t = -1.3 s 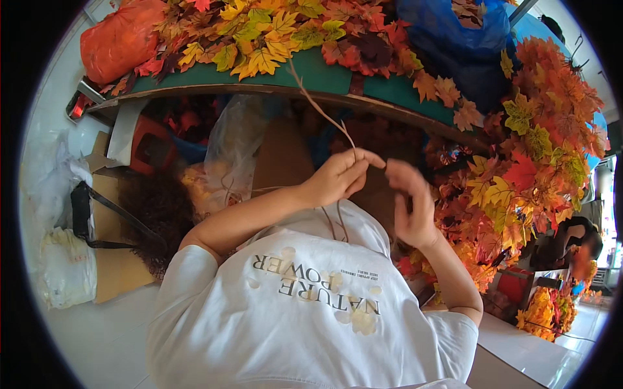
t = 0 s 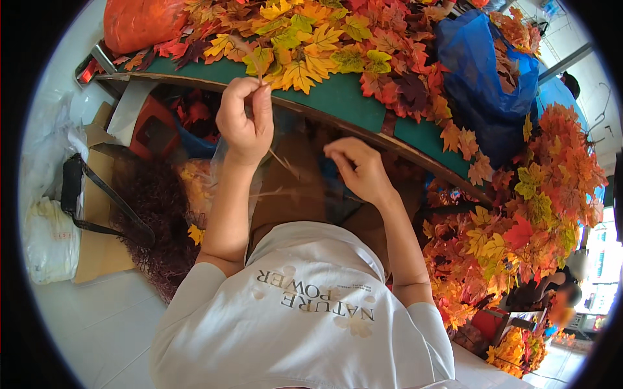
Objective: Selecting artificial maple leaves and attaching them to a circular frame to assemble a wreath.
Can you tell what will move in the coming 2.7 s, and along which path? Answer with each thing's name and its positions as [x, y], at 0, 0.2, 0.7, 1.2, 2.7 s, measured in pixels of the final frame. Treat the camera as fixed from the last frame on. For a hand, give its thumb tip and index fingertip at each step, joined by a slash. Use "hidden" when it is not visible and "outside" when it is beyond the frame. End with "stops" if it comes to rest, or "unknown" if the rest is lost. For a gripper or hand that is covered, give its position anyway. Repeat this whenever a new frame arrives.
thin brown branched stem: [273, 154] [291, 151] [307, 144] [321, 122] [330, 79]
red-orange artificial maple leaf: hidden hidden hidden [421, 55] [449, 84]
left hand: [263, 85]/[259, 82] [289, 111]/[290, 107] [313, 129]/[317, 125] [321, 126]/[326, 124] [331, 79]/[337, 75]
right hand: [339, 154]/[337, 140] [342, 159]/[338, 154] [401, 89]/[404, 84] [417, 61]/[423, 69] [445, 93]/[437, 89]

